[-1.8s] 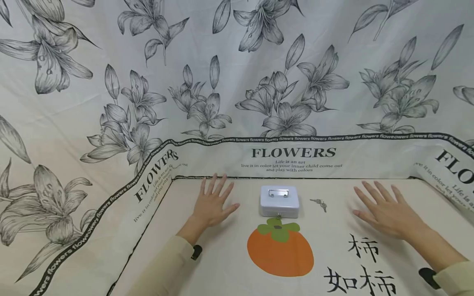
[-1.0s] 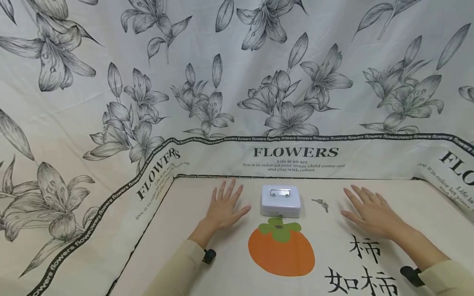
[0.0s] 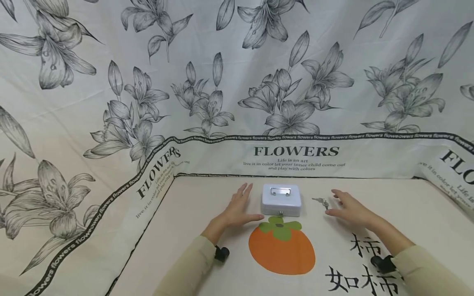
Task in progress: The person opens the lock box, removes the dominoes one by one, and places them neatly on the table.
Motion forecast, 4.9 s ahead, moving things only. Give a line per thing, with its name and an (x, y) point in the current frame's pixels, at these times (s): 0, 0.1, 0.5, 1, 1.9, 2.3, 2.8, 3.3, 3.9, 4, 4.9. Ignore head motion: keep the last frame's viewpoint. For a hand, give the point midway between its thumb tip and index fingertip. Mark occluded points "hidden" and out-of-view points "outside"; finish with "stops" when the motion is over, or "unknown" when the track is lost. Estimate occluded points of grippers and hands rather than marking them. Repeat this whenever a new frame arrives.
small keys on a ring: (322, 202) (322, 202) (322, 202) (321, 202) (321, 203) (320, 200) (318, 200) (313, 204) (304, 213) (302, 214) (290, 214)
left hand: (265, 199) (265, 199) (269, 200) (273, 199) stops
right hand: (335, 201) (334, 200) (330, 200) (329, 199) (328, 202) (327, 202) (325, 200) (319, 206) (310, 215) (309, 216) (299, 217)

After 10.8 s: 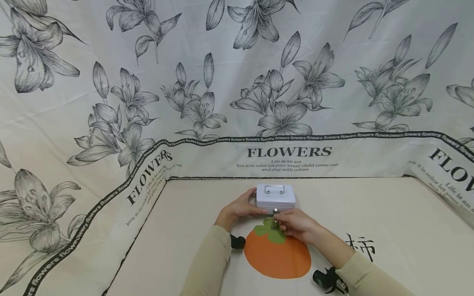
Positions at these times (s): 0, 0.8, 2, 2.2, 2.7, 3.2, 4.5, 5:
right hand: (280, 218) (281, 219) (300, 204) (298, 201) (296, 198) (294, 197) (294, 185) (293, 181)

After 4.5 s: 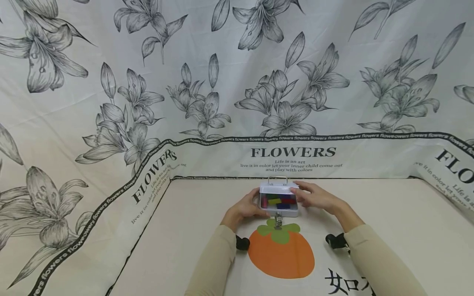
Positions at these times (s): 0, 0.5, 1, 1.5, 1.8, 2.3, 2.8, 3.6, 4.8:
right hand: (298, 185) (297, 182) (297, 181) (298, 178) (300, 179) (301, 176) (301, 176) (303, 180) (281, 197)

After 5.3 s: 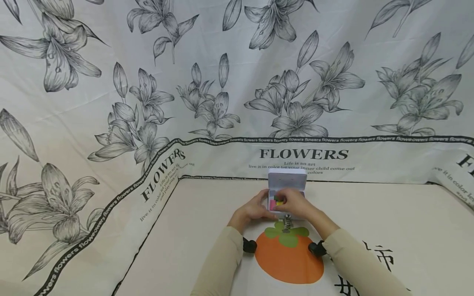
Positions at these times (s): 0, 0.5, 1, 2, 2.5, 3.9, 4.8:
pink domino: (273, 205) (273, 205) (273, 204) (273, 203) (277, 199) (299, 200) (306, 199)
right hand: (282, 205) (280, 205) (279, 205) (278, 204) (282, 200) (303, 201) (311, 201)

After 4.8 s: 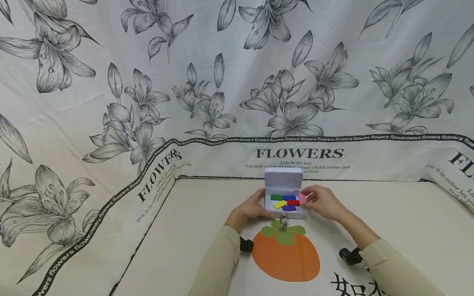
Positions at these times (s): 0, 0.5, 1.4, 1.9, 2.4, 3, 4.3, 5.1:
pink domino: (302, 198) (305, 199) (311, 202) (312, 204) (312, 205) (312, 205) hidden hidden
right hand: (307, 200) (309, 200) (316, 205) (317, 205) (320, 205) (319, 204) (292, 202) (288, 205)

